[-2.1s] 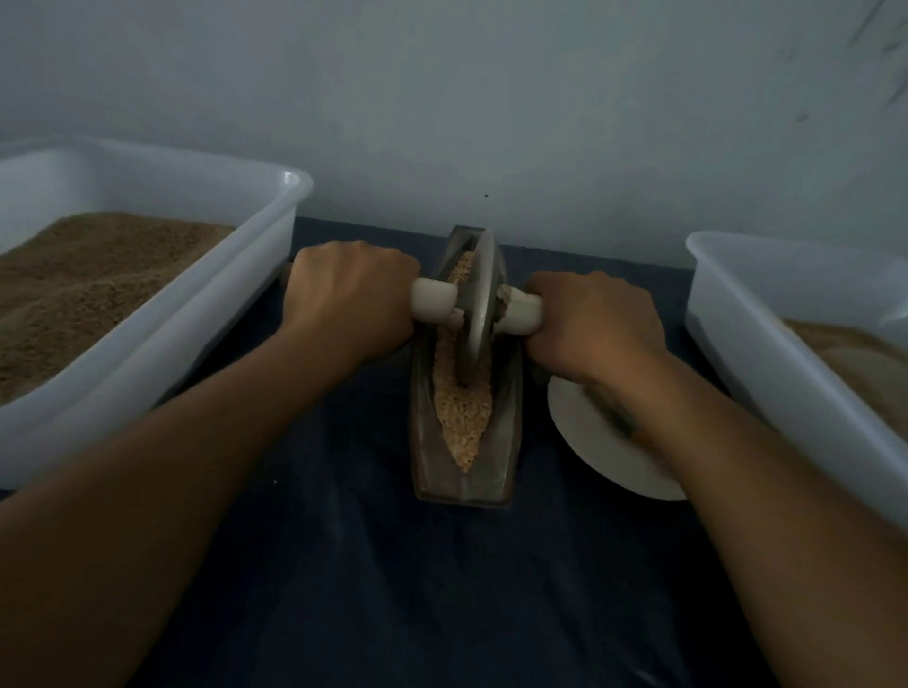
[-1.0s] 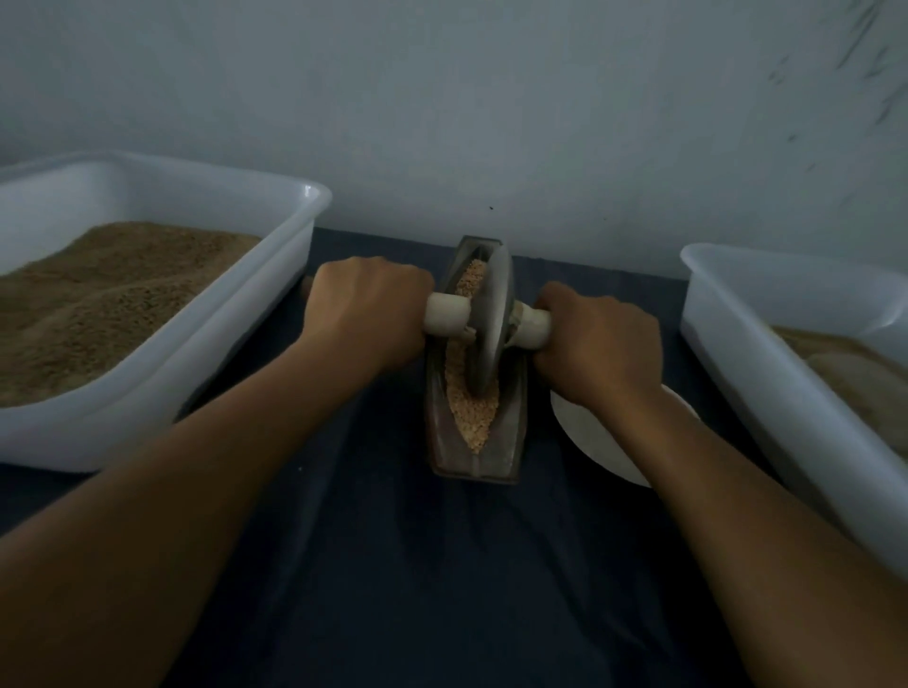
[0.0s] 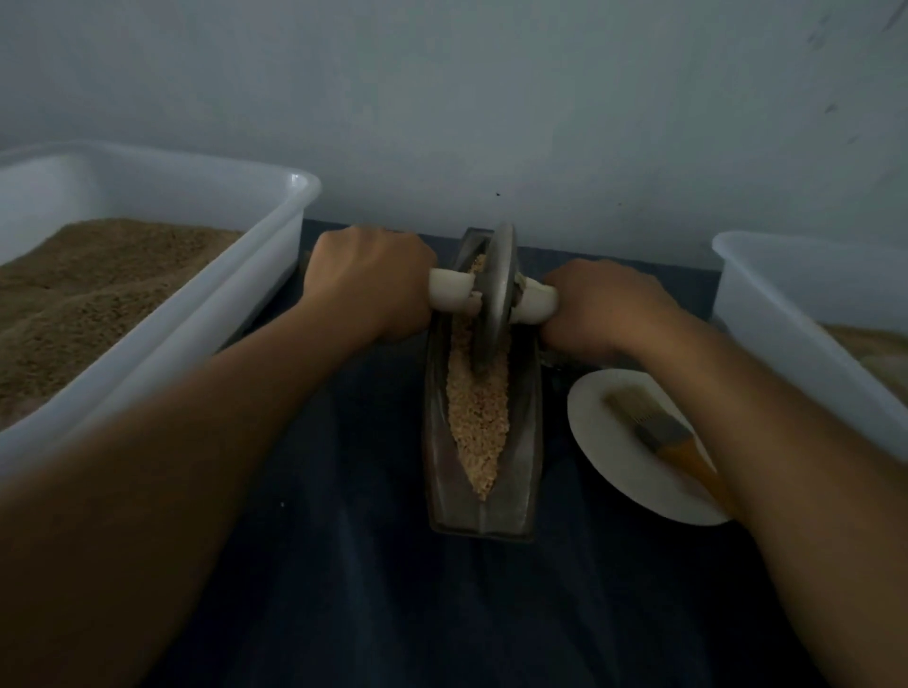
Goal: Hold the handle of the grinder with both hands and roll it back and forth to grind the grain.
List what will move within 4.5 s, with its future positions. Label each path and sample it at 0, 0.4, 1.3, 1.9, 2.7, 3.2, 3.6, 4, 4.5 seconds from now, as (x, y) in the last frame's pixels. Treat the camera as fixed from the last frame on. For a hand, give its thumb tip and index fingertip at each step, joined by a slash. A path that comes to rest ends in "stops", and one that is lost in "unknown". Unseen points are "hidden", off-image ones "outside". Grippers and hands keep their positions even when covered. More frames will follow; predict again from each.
metal grinding wheel with handles: (498, 295) (497, 294) (499, 327) (499, 296) (501, 305) (505, 342) (499, 332) (500, 300) (502, 285)
left hand: (421, 301)/(418, 284) (419, 299)/(415, 283) (411, 322)/(407, 310) (416, 300)/(416, 285) (421, 302)/(416, 288) (407, 343)/(406, 319) (407, 332)/(398, 317) (421, 298)/(416, 283) (423, 286)/(417, 267)
right hand: (540, 336)/(544, 323) (537, 324)/(549, 323) (547, 349)/(562, 333) (540, 340)/(547, 324) (540, 341)/(548, 328) (563, 363)/(576, 358) (551, 353)/(563, 335) (541, 342)/(546, 327) (535, 332)/(551, 326)

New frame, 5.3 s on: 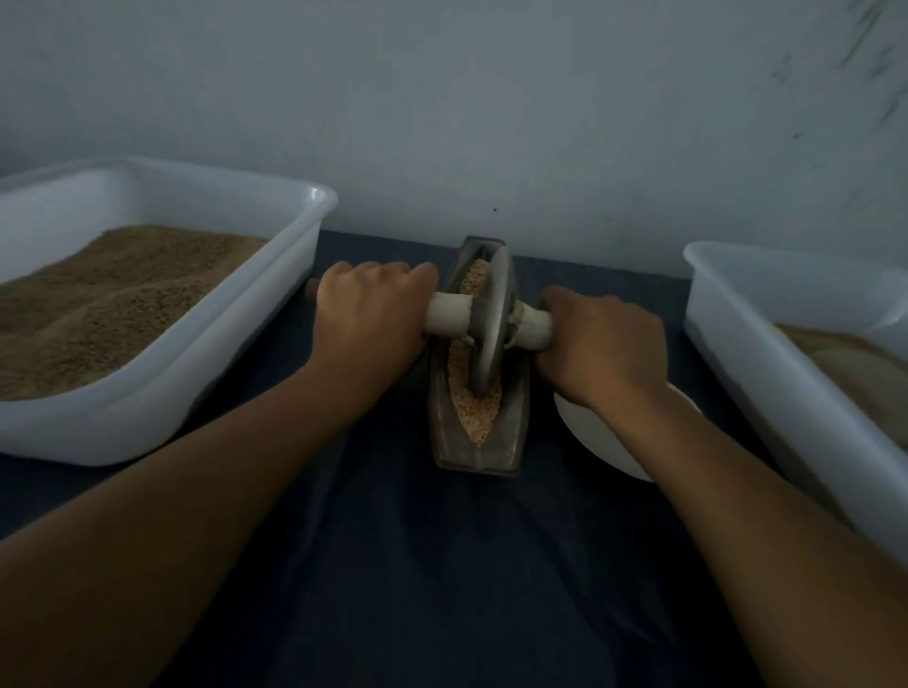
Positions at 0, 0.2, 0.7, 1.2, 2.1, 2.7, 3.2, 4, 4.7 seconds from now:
metal grinding wheel with handles: (492, 319) (495, 327) (492, 339) (494, 322) (495, 288) (488, 324) (489, 327) (488, 282) (491, 312)
left hand: (421, 320)/(412, 304) (413, 324)/(409, 310) (396, 343)/(393, 326) (416, 324)/(411, 309) (428, 294)/(423, 279) (420, 327)/(415, 307) (417, 328)/(408, 312) (425, 297)/(418, 285) (422, 313)/(416, 296)
right hand: (539, 340)/(552, 331) (543, 351)/(559, 344) (548, 356)/(563, 349) (537, 342)/(547, 326) (523, 326)/(529, 319) (536, 345)/(551, 334) (540, 346)/(553, 333) (528, 331)/(536, 317) (538, 334)/(545, 324)

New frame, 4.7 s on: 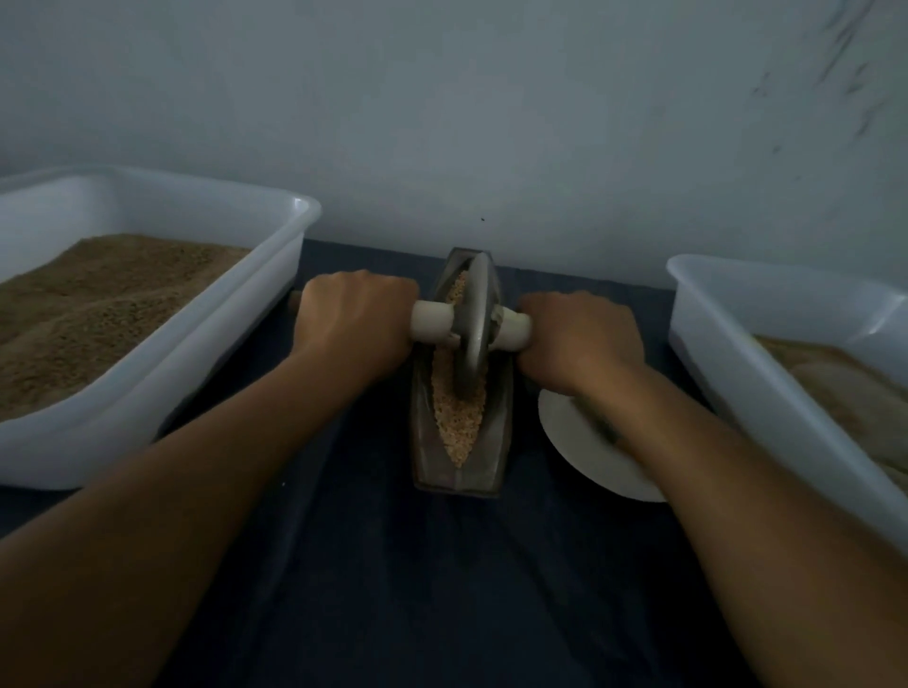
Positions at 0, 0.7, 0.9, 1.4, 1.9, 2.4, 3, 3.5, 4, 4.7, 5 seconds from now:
metal grinding wheel with handles: (475, 325) (474, 329) (476, 315) (481, 297) (475, 316) (469, 339) (478, 336) (482, 299) (481, 302) (474, 340) (476, 339)
left hand: (406, 326)/(399, 308) (406, 327)/(395, 312) (406, 321)/(398, 302) (412, 300)/(403, 284) (407, 315)/(400, 304) (399, 342)/(391, 326) (404, 336)/(396, 318) (414, 300)/(406, 282) (414, 298)/(408, 287) (397, 344)/(392, 319) (393, 341)/(390, 321)
right hand: (523, 347)/(529, 337) (522, 349)/(528, 336) (517, 346)/(518, 329) (510, 336)/(519, 328) (519, 338)/(526, 329) (523, 355)/(534, 347) (523, 354)/(533, 341) (512, 337)/(519, 330) (514, 327)/(521, 319) (518, 362)/(532, 348) (520, 360)/(535, 347)

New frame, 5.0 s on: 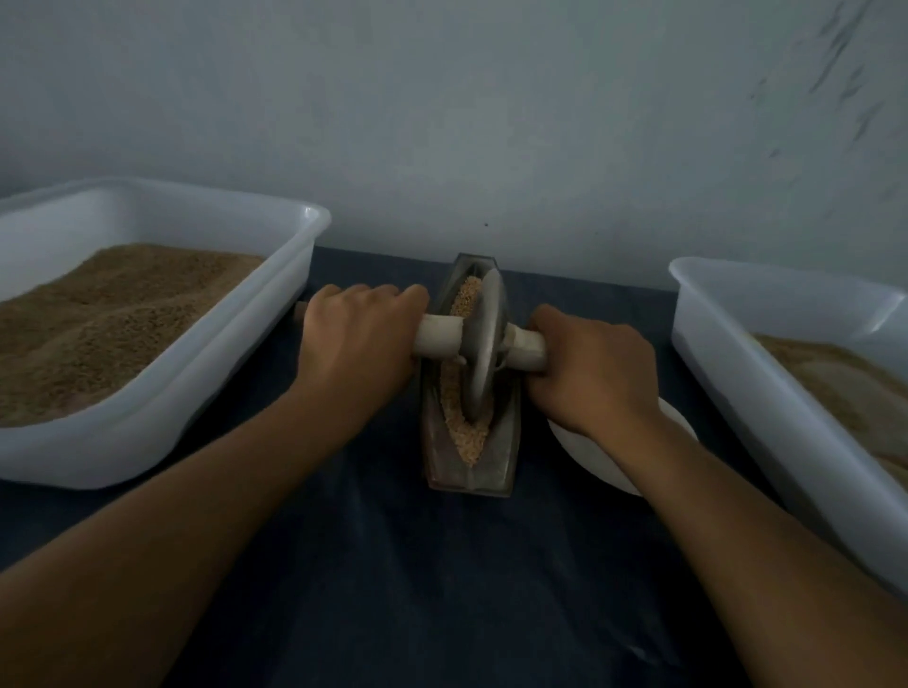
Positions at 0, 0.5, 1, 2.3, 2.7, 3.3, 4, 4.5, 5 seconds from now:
metal grinding wheel with handles: (484, 342) (486, 312) (489, 302) (481, 330) (480, 304) (481, 307) (481, 341) (480, 326) (481, 308)
left hand: (403, 344)/(401, 325) (420, 315)/(415, 294) (419, 308)/(414, 291) (410, 337)/(404, 315) (419, 308)/(410, 294) (417, 310)/(410, 294) (408, 353)/(401, 324) (409, 336)/(401, 320) (418, 320)/(412, 304)
right hand: (527, 362)/(542, 349) (524, 342)/(529, 327) (516, 337)/(524, 328) (534, 345)/(543, 334) (524, 322)/(533, 317) (521, 322)/(529, 311) (538, 360)/(549, 351) (526, 340)/(533, 324) (520, 335)/(531, 333)

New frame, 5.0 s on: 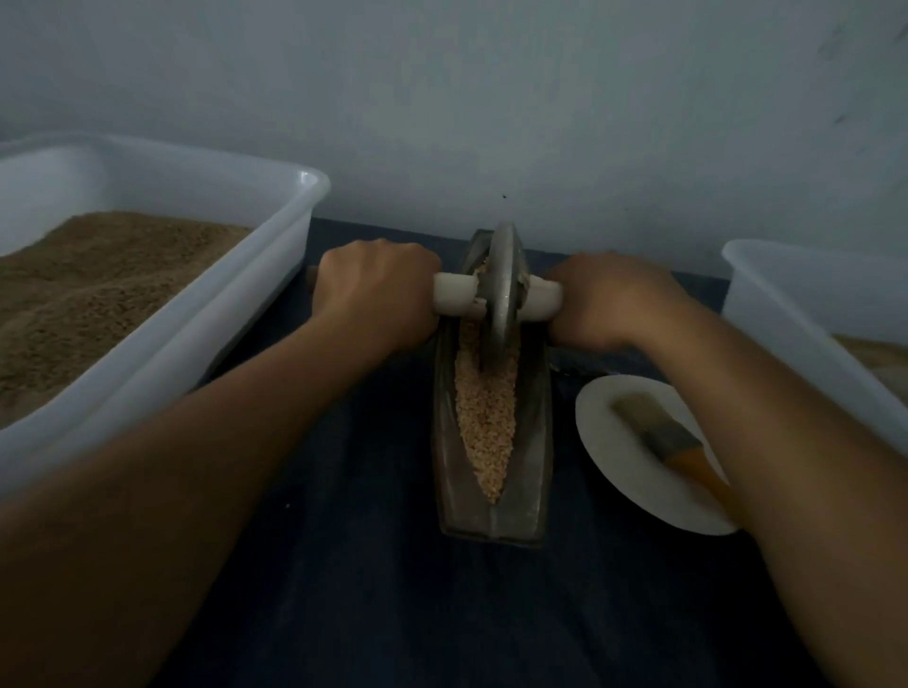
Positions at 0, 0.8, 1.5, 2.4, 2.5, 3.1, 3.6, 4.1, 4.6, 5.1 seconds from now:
metal grinding wheel with handles: (502, 295) (500, 330) (510, 303) (501, 314) (501, 320) (504, 341) (486, 320) (498, 336) (503, 350) (515, 337)
left hand: (430, 307)/(423, 289) (416, 337)/(412, 313) (431, 301)/(428, 282) (437, 321)/(428, 296) (434, 331)/(424, 303) (415, 348)/(412, 314) (393, 328)/(390, 299) (408, 349)/(404, 320) (403, 365)/(399, 339) (423, 342)/(420, 309)
right hand: (545, 327)/(558, 325) (558, 348)/(565, 332) (548, 342)/(556, 329) (552, 338)/(558, 330) (558, 343)/(568, 337) (563, 365)/(583, 353) (554, 336)/(551, 322) (559, 350)/(557, 328) (569, 364)/(578, 349) (558, 358)/(568, 340)

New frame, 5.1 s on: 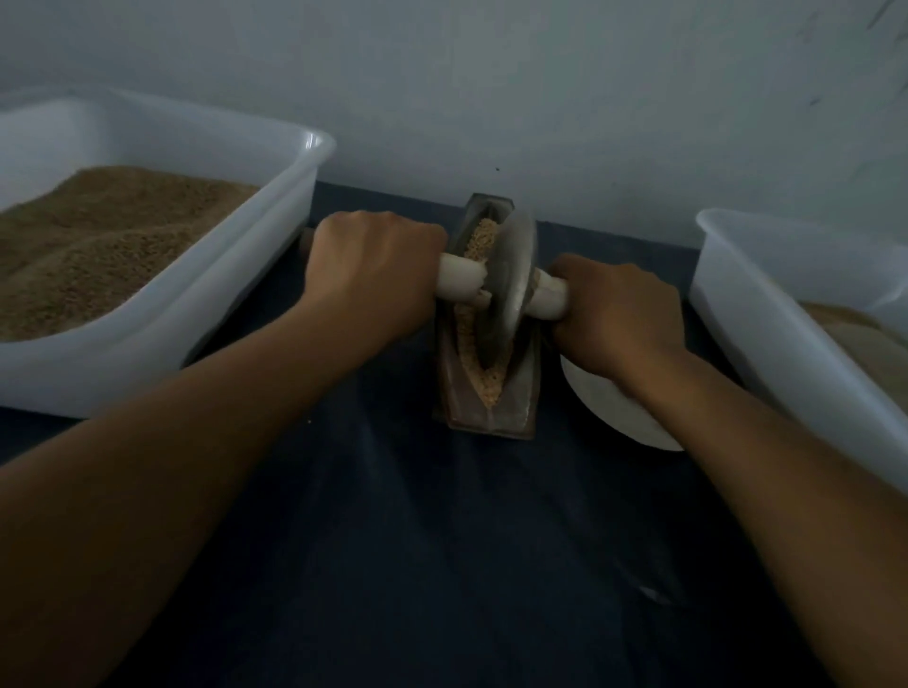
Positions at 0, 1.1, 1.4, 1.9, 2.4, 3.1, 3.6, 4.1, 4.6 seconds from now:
metal grinding wheel with handles: (508, 287) (502, 250) (496, 259) (494, 280) (498, 276) (497, 252) (498, 276) (504, 279) (500, 252)
left hand: (425, 290)/(423, 259) (432, 257)/(426, 235) (435, 260)/(426, 247) (419, 288)/(411, 265) (425, 277)/(416, 255) (428, 257)/(425, 242) (425, 277)/(420, 256) (422, 275)/(420, 258) (430, 264)/(427, 244)
right hand: (546, 309)/(555, 291) (533, 299)/(548, 292) (542, 296)/(552, 292) (549, 301)/(556, 286) (551, 295)/(559, 283) (536, 278)/(546, 275) (548, 297)/(561, 286) (549, 300)/(565, 289) (532, 282)/(547, 275)

